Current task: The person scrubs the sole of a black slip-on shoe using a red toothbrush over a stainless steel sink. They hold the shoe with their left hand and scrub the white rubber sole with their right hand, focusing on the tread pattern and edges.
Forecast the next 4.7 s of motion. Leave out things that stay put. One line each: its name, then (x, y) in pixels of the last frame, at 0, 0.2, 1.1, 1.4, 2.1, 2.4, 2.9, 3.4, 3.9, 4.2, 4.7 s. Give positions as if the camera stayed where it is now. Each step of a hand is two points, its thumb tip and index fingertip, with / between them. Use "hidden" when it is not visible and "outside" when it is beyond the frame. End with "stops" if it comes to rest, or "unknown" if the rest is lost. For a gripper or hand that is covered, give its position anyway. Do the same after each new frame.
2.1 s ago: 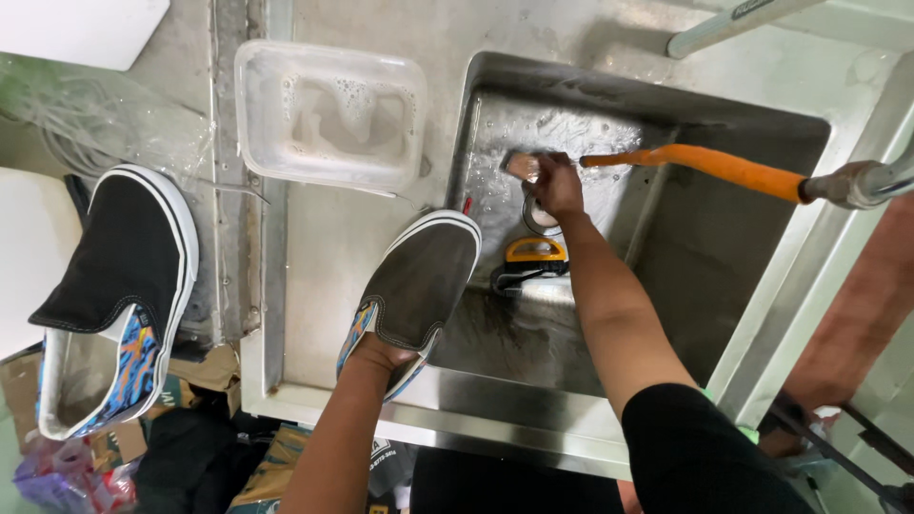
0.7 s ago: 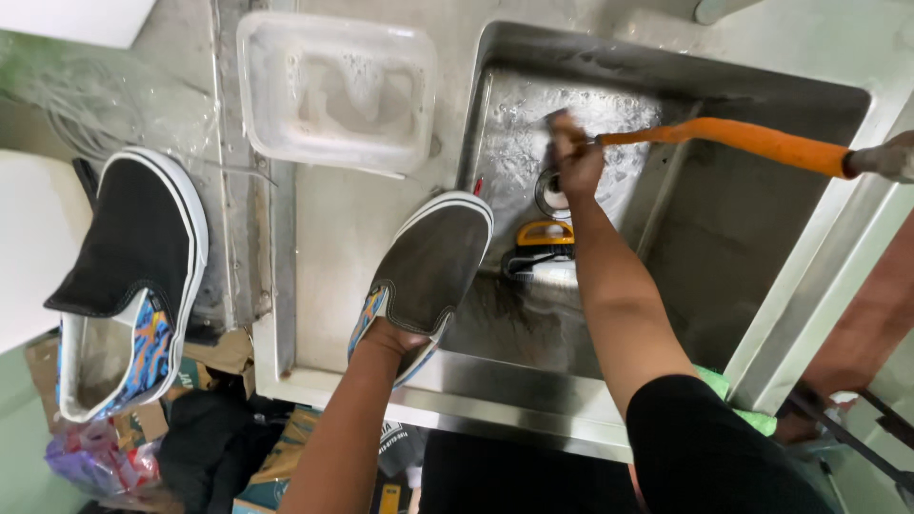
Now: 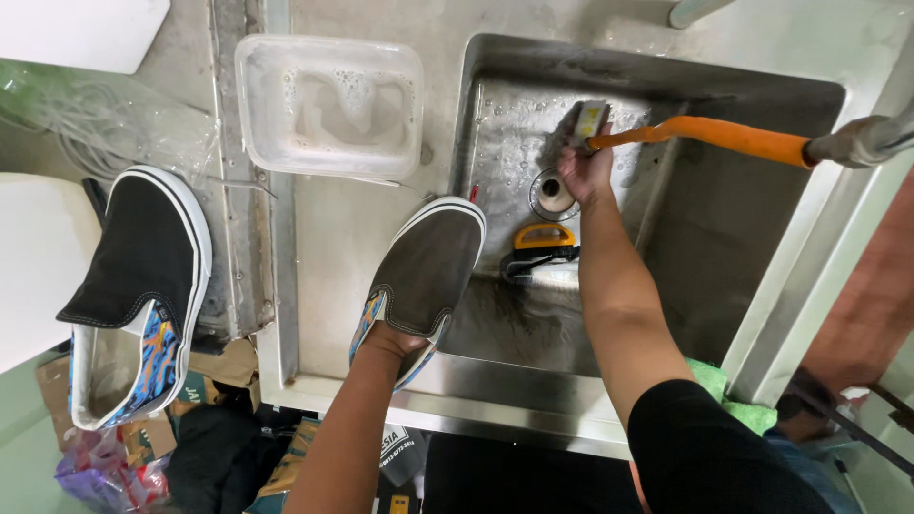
black slip-on shoe with blue patterned sides: hidden hidden (426, 269) (441, 248) (425, 346) (391, 359) (394, 359) (387, 371) (419, 401) (430, 403) (445, 444)
small wooden scrub brush: (588, 126) (588, 137) (588, 259) (614, 259) (388, 103) (353, 94) (336, 120) (337, 105) (452, 346) (448, 368) (453, 386)
right hand: (614, 114)/(573, 133) (595, 138)/(575, 147) (577, 266)/(591, 279) (589, 274)/(615, 268) (393, 146)/(410, 108) (365, 106)/(351, 93) (360, 132)/(358, 133) (362, 125)/(359, 113) (440, 345)/(465, 310) (432, 401)/(465, 353) (430, 418)/(464, 357)

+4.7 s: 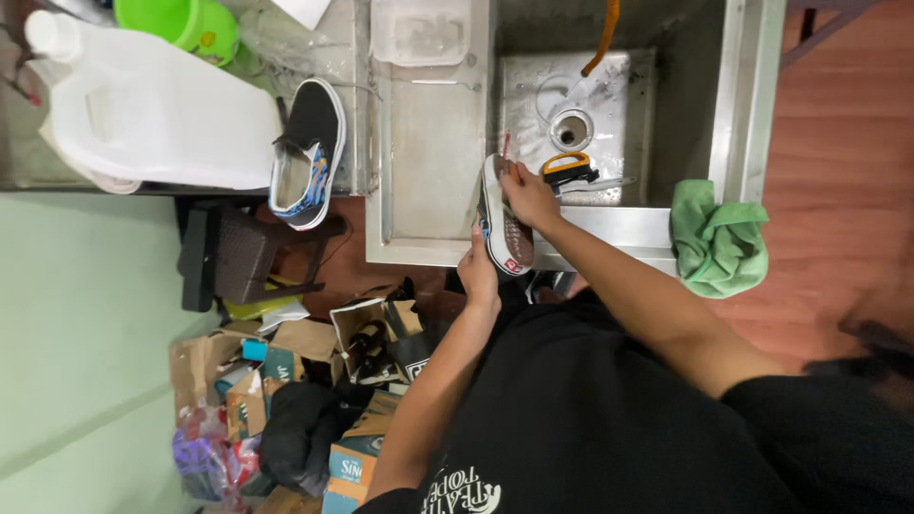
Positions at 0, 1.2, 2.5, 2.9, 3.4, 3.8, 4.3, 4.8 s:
black slip-on shoe with blue patterned sides: (506, 217) (494, 216) (489, 212) stops
small wooden scrub brush: (507, 171) (500, 177) (491, 228) (490, 238) (504, 216) (504, 214) (496, 180) (494, 174)
left hand: (485, 221)/(495, 237) (451, 207)/(474, 228) (439, 211)/(465, 234) (438, 212)/(464, 238) (440, 212)/(462, 238) (441, 207)/(462, 235) (443, 203)/(463, 227) (446, 208)/(467, 223)
right hand: (493, 179)/(512, 165) (489, 179)/(503, 176) (476, 230)/(497, 212) (474, 246)/(496, 221) (486, 223)/(508, 200) (484, 221)/(509, 202) (483, 182)/(503, 180) (479, 181)/(494, 179)

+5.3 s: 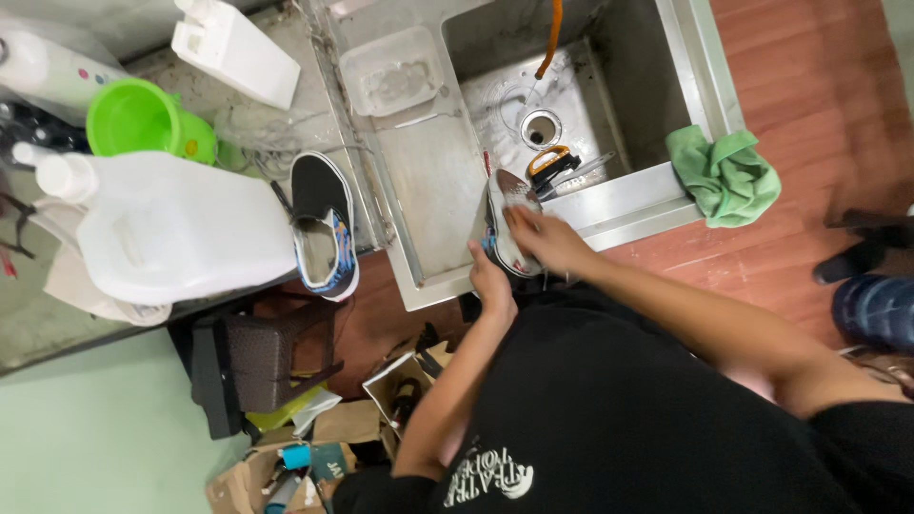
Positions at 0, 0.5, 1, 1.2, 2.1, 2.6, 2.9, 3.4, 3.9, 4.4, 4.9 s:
black slip-on shoe with blue patterned sides: (507, 226) (506, 233) (506, 238) (513, 235) (503, 249) (503, 250) (507, 244) (508, 243) (511, 239) (513, 219) (507, 222)
small wooden scrub brush: (516, 221) (517, 243) (514, 193) (505, 161) (507, 194) (510, 164) (507, 196) (504, 163) (505, 181) (512, 233) (513, 224)
left hand: (474, 232)/(493, 243) (467, 239)/(488, 253) (468, 251)/(487, 263) (468, 249)/(490, 259) (458, 267)/(483, 273) (454, 275)/(480, 280) (461, 261)/(491, 267) (457, 265)/(483, 271) (463, 247)/(487, 256) (463, 234)/(486, 254) (465, 237)/(488, 253)
right hand: (502, 227)/(511, 212) (505, 257)/(513, 226) (511, 207)/(511, 177) (489, 169)/(496, 172) (508, 214)/(493, 181) (503, 170)/(503, 159) (511, 216)/(490, 185) (500, 179)/(497, 157) (498, 190)/(495, 181) (504, 247)/(505, 221) (500, 231)/(516, 211)

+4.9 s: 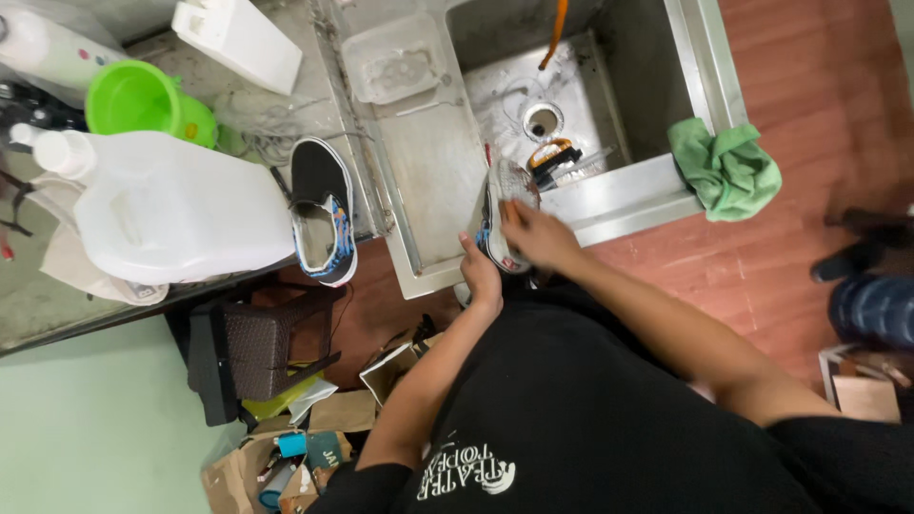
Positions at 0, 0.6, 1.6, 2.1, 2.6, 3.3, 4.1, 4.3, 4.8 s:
black slip-on shoe with blue patterned sides: (506, 214) (504, 218) (500, 215) (498, 215) (501, 213) (500, 221) (489, 236) (493, 237) (496, 243)
small wooden scrub brush: (511, 216) (508, 194) (507, 224) (504, 192) (514, 180) (522, 199) (521, 196) (522, 165) (518, 193)
left hand: (464, 228)/(487, 245) (464, 224)/(483, 239) (455, 220)/(476, 235) (456, 223)/(472, 244) (460, 216)/(476, 233) (457, 220)/(472, 244) (449, 247)/(475, 252) (445, 252)/(474, 252) (448, 262)/(483, 260)
right hand: (499, 222)/(515, 203) (491, 200)/(500, 200) (492, 234)/(505, 213) (483, 202)/(505, 184) (493, 185)/(512, 176) (503, 207)/(521, 189) (512, 213)/(514, 188) (506, 177)/(517, 169) (510, 205)/(507, 184)

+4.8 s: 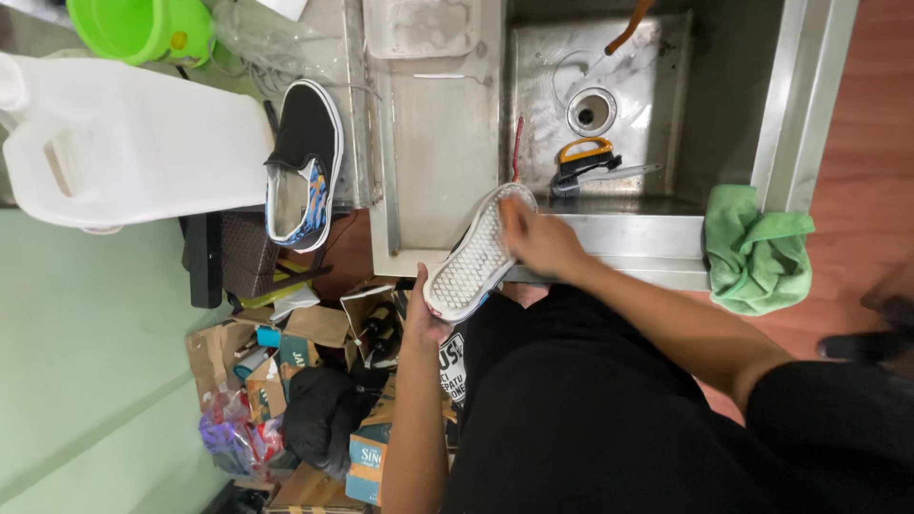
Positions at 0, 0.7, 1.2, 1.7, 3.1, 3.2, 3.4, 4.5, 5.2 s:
black slip-on shoe with blue patterned sides: (478, 254) (480, 253) (480, 252) (486, 253) (496, 247) (500, 240) stops
small wooden scrub brush: (511, 218) (534, 174) (529, 198) (522, 246) (541, 203) (545, 187) (505, 276) (506, 245) (535, 222)
left hand: (422, 260)/(460, 266) (423, 263)/(457, 268) (426, 264)/(459, 268) (431, 263)/(463, 267) (448, 263)/(469, 264) (451, 254)/(473, 256) (447, 253)/(468, 259) (444, 234)/(463, 249) (444, 238)/(462, 253)
right hand: (495, 233)/(507, 201) (517, 181)/(541, 166) (513, 208)/(529, 188) (515, 268)/(523, 222) (523, 217)/(544, 189) (521, 197)/(552, 177) (497, 279)/(511, 239) (482, 250)/(517, 232) (510, 231)/(540, 218)

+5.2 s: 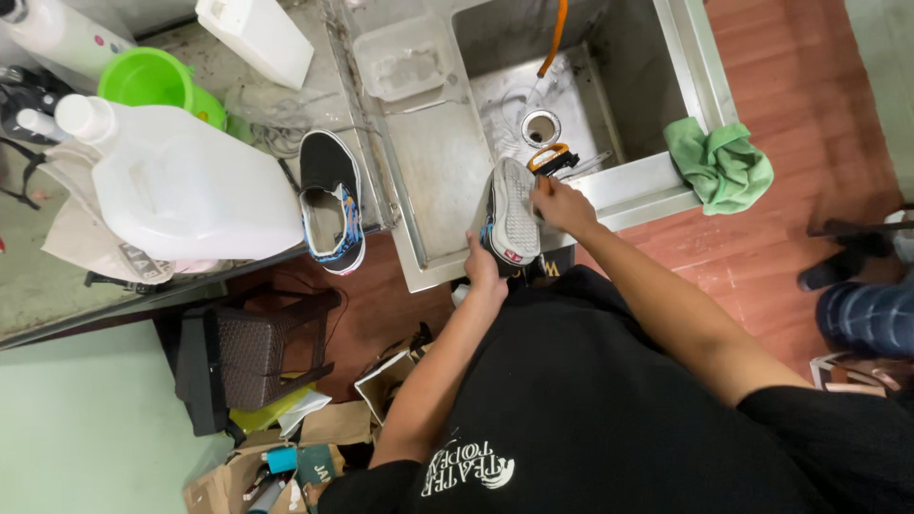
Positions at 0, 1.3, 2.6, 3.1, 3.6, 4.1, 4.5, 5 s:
black slip-on shoe with blue patterned sides: (511, 216) (505, 214) (499, 234) (495, 240) (500, 218) stops
small wooden scrub brush: (543, 187) (512, 171) (510, 147) (503, 184) (519, 191) (538, 158) (533, 163) (533, 181)
left hand: (471, 222)/(485, 246) (465, 216)/(484, 239) (452, 252)/(471, 259) (449, 257)/(468, 265) (458, 239)/(475, 231) (457, 236)/(471, 231) (460, 238)/(473, 234) (462, 232)/(473, 244)
right hand: (527, 197)/(543, 189) (492, 179)/(516, 170) (500, 164)/(510, 159) (504, 203)/(492, 177) (517, 205)/(510, 186) (526, 166)/(537, 158) (521, 170)/(528, 168) (525, 186)/(524, 175)

